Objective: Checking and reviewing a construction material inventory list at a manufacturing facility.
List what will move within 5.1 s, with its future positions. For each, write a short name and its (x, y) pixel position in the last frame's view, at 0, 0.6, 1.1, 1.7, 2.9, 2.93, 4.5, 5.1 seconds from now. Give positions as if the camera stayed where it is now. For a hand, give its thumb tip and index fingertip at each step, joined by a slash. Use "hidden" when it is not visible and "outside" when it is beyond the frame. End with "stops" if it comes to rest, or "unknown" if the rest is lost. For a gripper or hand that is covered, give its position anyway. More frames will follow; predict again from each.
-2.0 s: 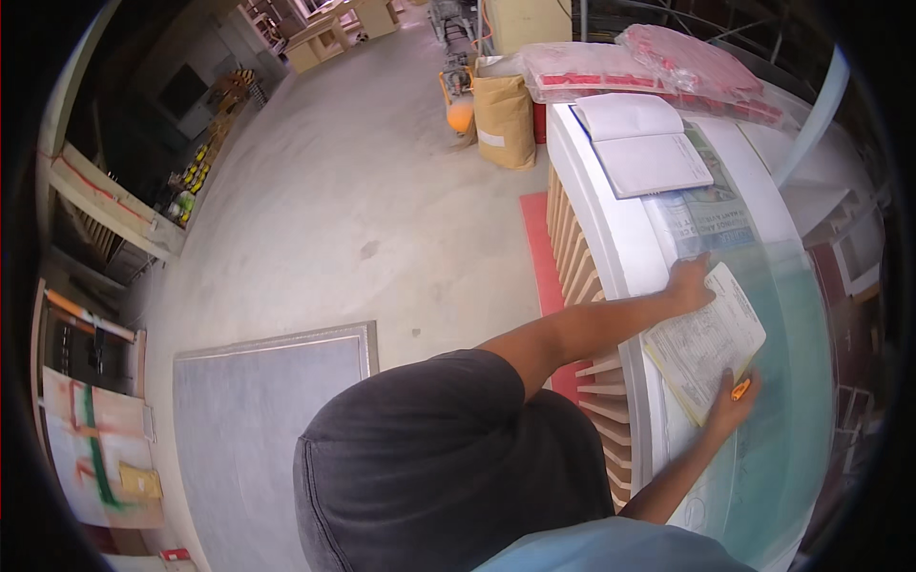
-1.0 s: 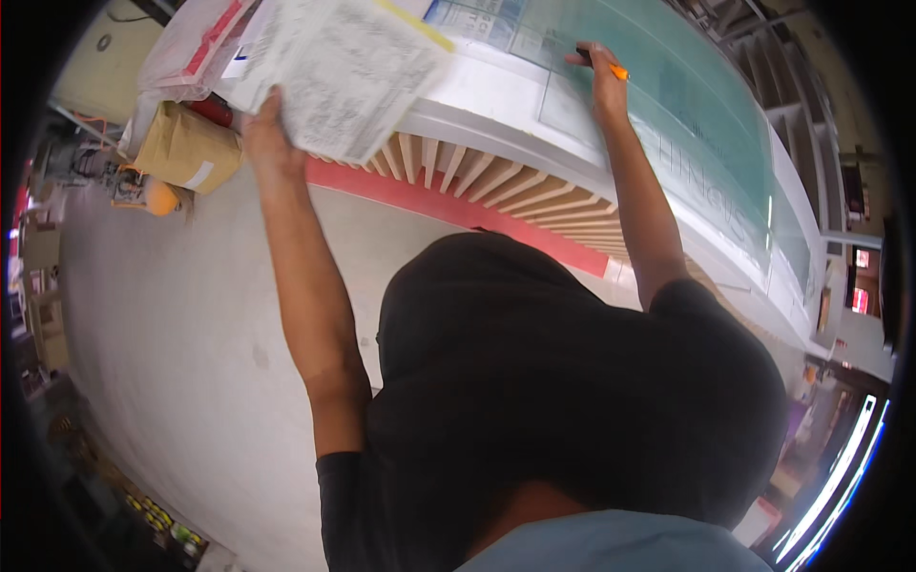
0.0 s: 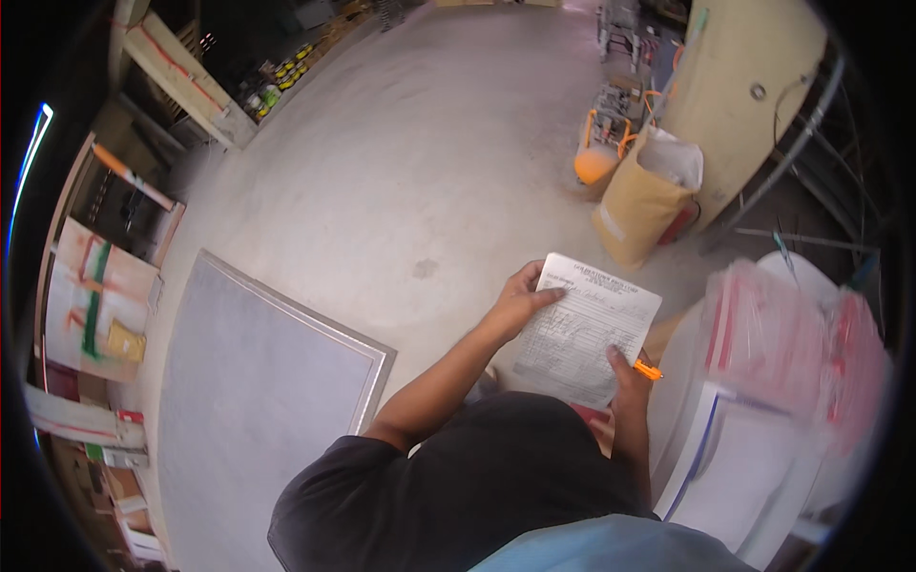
printed inventory form pad: (587, 329) (481, 155) (452, 89) (392, 61) (335, 24) (334, 23) (337, 14) (338, 8)
orange pen: (647, 370) (558, 153) (549, 86) hidden (416, 45) (420, 45) (375, 13) hidden
left hand: (562, 294)/(563, 272) (458, 153)/(465, 157) (435, 90)/(443, 94) (386, 61)/(390, 65) (332, 25)/(334, 27) (330, 25)/(333, 26) (332, 15)/(333, 16) (342, 3)/(343, 4)
right hand: (616, 348)/(615, 333) (536, 147)/(536, 154) (532, 87)/(532, 91) (493, 98)/(498, 99) (411, 47)/(416, 47) (416, 47)/(421, 48) (373, 14)/(376, 15) (348, 18)/(349, 18)

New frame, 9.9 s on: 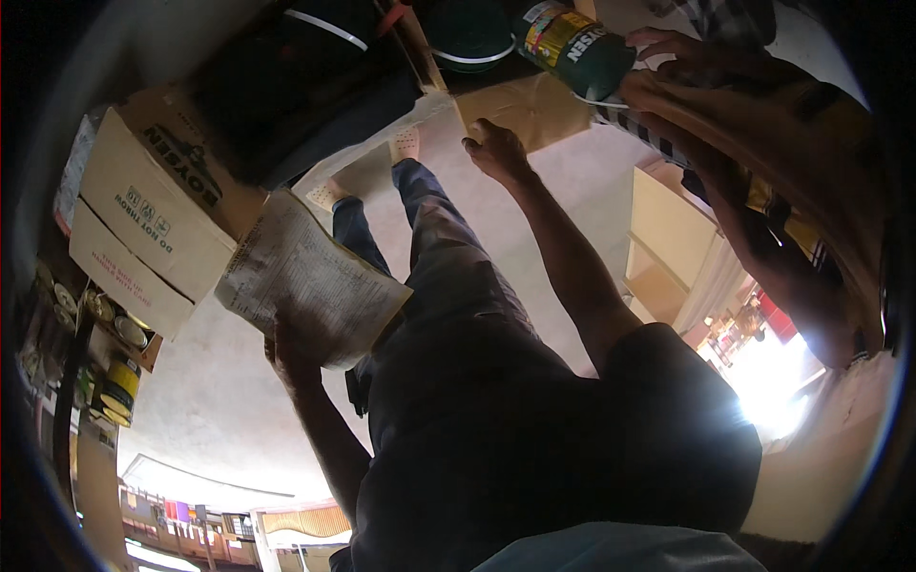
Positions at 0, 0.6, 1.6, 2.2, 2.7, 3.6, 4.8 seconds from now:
printed inventory form pad: (308, 279) (313, 279) (318, 267) (335, 258) (342, 251) (351, 256) (144, 156)
left hand: (284, 318)/(277, 302) (278, 318)/(286, 301) (281, 303)/(283, 291) (294, 286)/(293, 280) (299, 273)/(299, 267) (309, 285)/(313, 274) (134, 196)/(108, 202)
right hand: (465, 142)/(477, 126) (475, 142)/(485, 126) (529, 104)/(575, 80) (531, 100)/(573, 70) (529, 84)/(576, 50) (486, 14)/(499, 11) (308, 88)/(302, 76)

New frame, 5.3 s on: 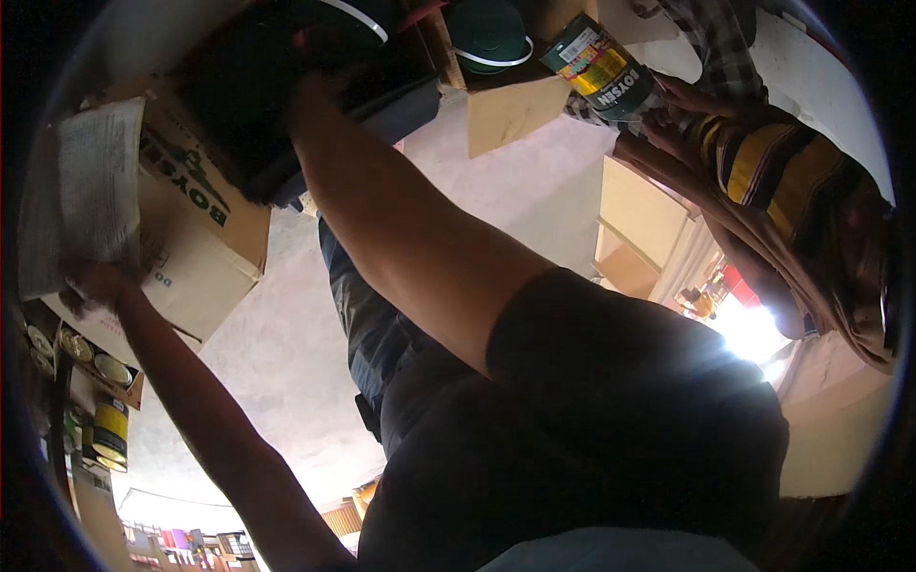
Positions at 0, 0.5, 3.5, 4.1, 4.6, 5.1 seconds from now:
printed inventory form pad: (86, 193) (104, 182) hidden hidden (144, 251) (143, 249)
large green and yellow Boysen paint can: (343, 29) (343, 29) (415, 52) (424, 64) (409, 72) (391, 83)
right hand: (318, 83)/(324, 72) (297, 67)/(308, 63) (597, 33)/(555, 25) (605, 54)/(583, 57) (585, 41)/(567, 69) (568, 32)/(540, 68)

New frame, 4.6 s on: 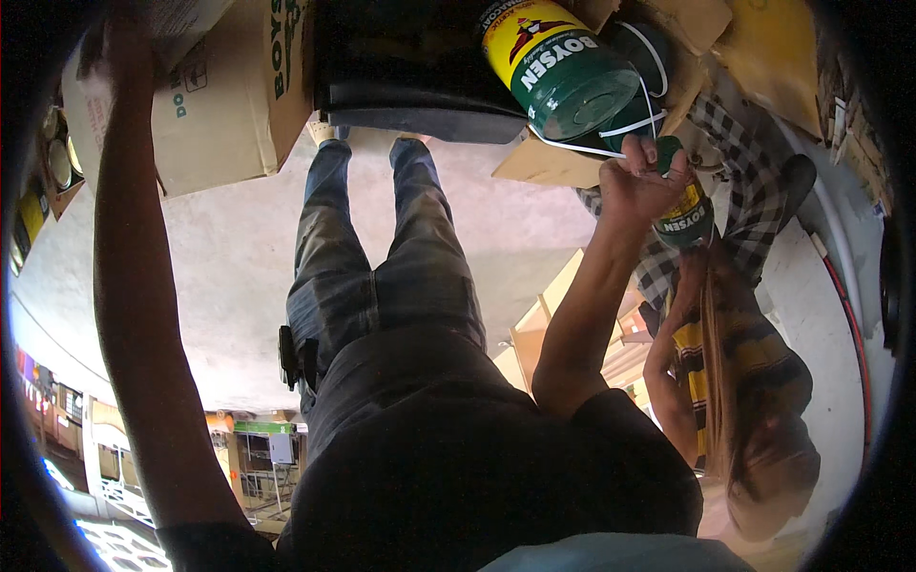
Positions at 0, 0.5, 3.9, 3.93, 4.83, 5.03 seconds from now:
printed inventory form pad: (179, 26) (182, 21) outside outside hidden hidden
large green and yellow Boysen paint can: (558, 67) (547, 60) (522, 8) outside outside outside
right hand: (683, 154)/(657, 161) (683, 139)/(647, 146) (665, 60)/(663, 80) (676, 62)/(676, 84) outside outside/(545, 3)

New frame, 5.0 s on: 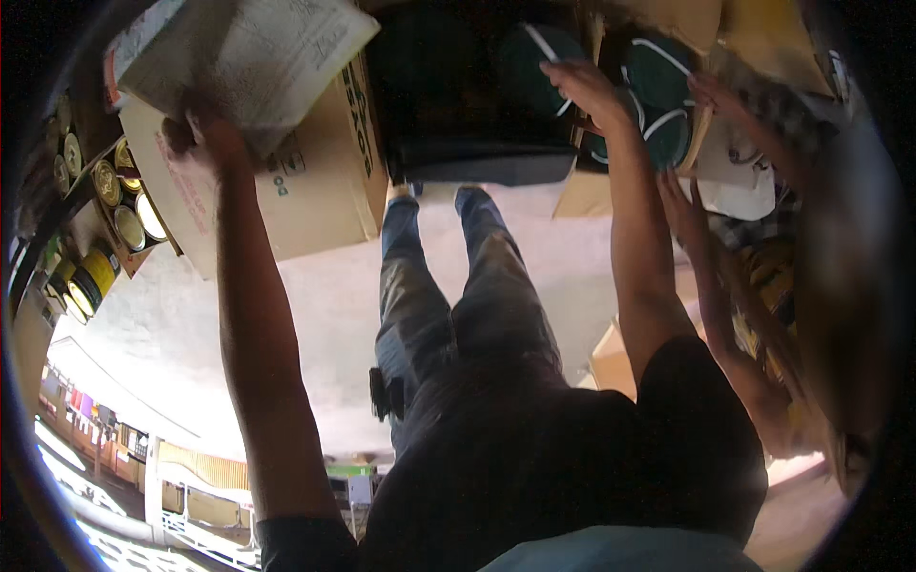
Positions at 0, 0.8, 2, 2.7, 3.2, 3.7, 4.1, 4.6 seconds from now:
printed inventory form pad: (250, 64) (266, 53) (271, 11) (241, 3) (287, 19) (258, 58) (259, 69) (281, 64)
large green and yellow Boysen paint can: (541, 69) (612, 75) stops
large dark green paint can: (425, 54) (435, 58) (443, 44) (432, 31) (449, 50) (415, 57) (420, 67) (438, 65)
left hand: (188, 96)/(192, 102) (229, 79)/(201, 97) (207, 68)/(198, 68) (147, 116)/(146, 105) (198, 86)/(192, 101) (195, 106)/(195, 120) (202, 115)/(187, 122) (226, 102)/(226, 111)
right hand: (546, 52)/(549, 66) (437, 31)/(456, 13) (445, 14)/(470, 9) (453, 47)/(451, 49) (438, 76)/(447, 67) (441, 86)/(450, 81) (464, 83)/(471, 82) (471, 51)/(456, 49)

